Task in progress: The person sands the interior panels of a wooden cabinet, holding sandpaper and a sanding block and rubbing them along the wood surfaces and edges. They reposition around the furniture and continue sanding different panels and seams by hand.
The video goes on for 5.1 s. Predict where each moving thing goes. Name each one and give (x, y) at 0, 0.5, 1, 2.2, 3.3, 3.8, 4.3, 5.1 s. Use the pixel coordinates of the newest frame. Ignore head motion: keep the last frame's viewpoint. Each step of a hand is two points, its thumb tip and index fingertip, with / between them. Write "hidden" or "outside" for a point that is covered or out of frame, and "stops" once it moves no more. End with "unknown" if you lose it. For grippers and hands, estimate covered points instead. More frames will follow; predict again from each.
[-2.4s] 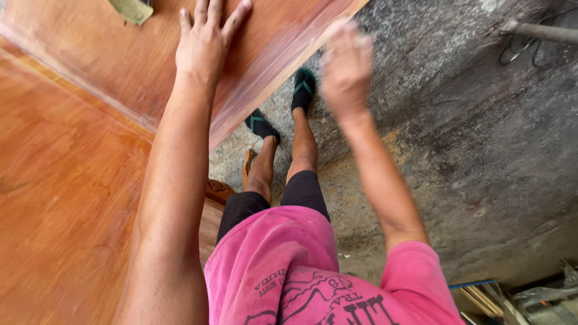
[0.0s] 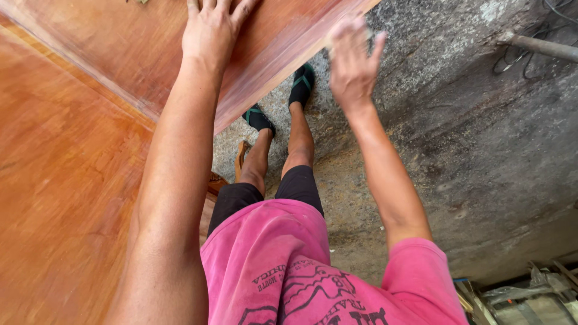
folded pale sandpaper piece: (349, 36) (303, 79) (281, 100) (327, 82) (360, 37) (375, 106) (372, 1) outside
right hand: (322, 46)/(324, 20) (298, 75)/(289, 53) (285, 107)/(290, 112) (339, 82)/(330, 78) (343, 67)/(349, 47) (365, 95)/(364, 81) (347, 19)/outside (346, 7)/outside

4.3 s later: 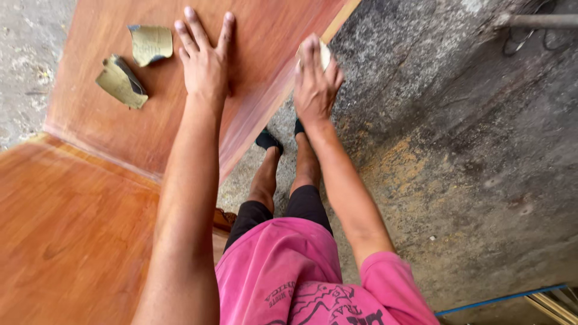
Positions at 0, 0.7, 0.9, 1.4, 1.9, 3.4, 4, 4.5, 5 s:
folded pale sandpaper piece: (314, 56) (326, 44) (297, 88) (274, 125) (327, 75) (351, 10) (317, 82) (309, 79) (353, 92)
left hand: (216, 62)/outside (216, 29)/outside (219, 52)/outside (216, 43)/outside (221, 67)/(231, 1) (219, 60)/outside (216, 61)/(232, 2) (227, 90)/(227, 9) (226, 92)/(225, 15)
right hand: (299, 74)/(306, 45) (297, 64)/(311, 36) (294, 78)/(299, 60) (273, 126)/(271, 107) (306, 86)/(312, 64) (327, 23)/outside (314, 61)/(320, 34) (313, 75)/(326, 57) (343, 89)/(338, 88)

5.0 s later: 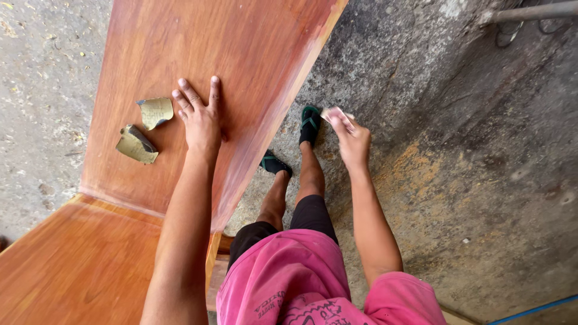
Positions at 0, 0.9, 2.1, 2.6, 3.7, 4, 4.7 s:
folded pale sandpaper piece: (338, 118) (299, 90) (330, 139) (287, 80) (322, 49) (319, 57) (317, 60)
left hand: (225, 136)/(214, 75) (222, 138)/(216, 84) (217, 126)/(212, 71) (216, 57)/(223, 2) (216, 52)/(226, 9) (216, 51)/(226, 1) (214, 46)/outside
right hand: (327, 117)/(324, 116) (303, 98)/(295, 89) (340, 121)/(322, 117) (286, 82)/(281, 65) (312, 48)/(307, 27) (314, 46)/(316, 18) (307, 58)/(308, 27)

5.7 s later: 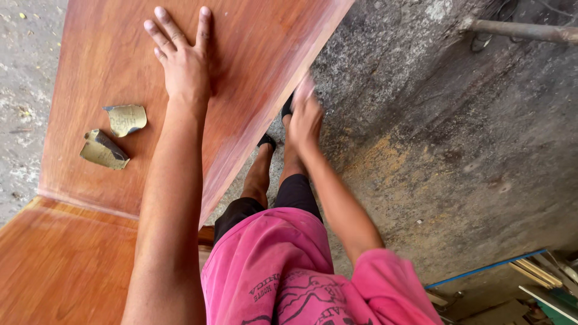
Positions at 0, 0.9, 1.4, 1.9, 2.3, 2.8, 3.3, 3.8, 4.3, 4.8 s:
folded pale sandpaper piece: (304, 88) (318, 73) (323, 61) (277, 107) (358, 3) (351, 16) outside outside outside outside
right hand: (314, 72)/(301, 88) (294, 95)/(288, 71) (300, 81)/(291, 59) (274, 115)/(268, 100) (320, 20)/outside (337, 6)/outside outside outside outside outside

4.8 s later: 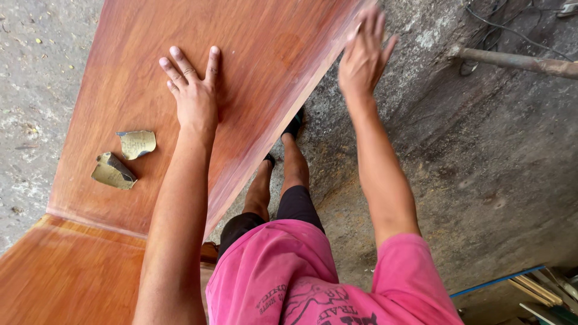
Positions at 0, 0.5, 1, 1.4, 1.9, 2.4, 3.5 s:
folded pale sandpaper piece: (367, 24) (357, 24) (368, 6) (339, 62) (356, 40) (349, 51) (359, 49)
left hand: (201, 89)/(214, 34) (198, 79)/(215, 33) (202, 77)/(216, 30) (200, 79)/(215, 29) (199, 80)/(215, 26) (199, 76)/(216, 23) (200, 69)/(217, 22)
right hand: (353, 25)/outside (343, 18)/outside (345, 30)/outside (326, 73)/(330, 51) (330, 50)/(339, 26) (338, 42)/(347, 16) (344, 38)/(356, 11)

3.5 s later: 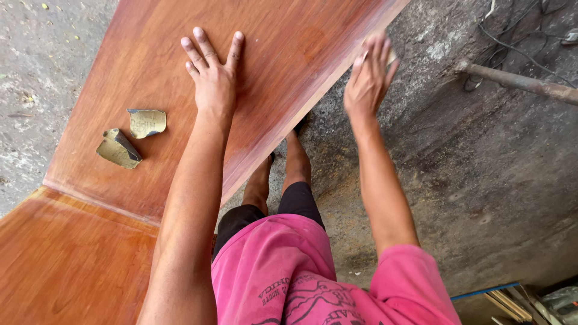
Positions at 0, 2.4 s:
folded pale sandpaper piece: (379, 53) (307, 96)
left hand: (218, 56)/(243, 9) (231, 58)/(244, 12)
right hand: (366, 41)/(380, 16) (306, 94)/(301, 70)

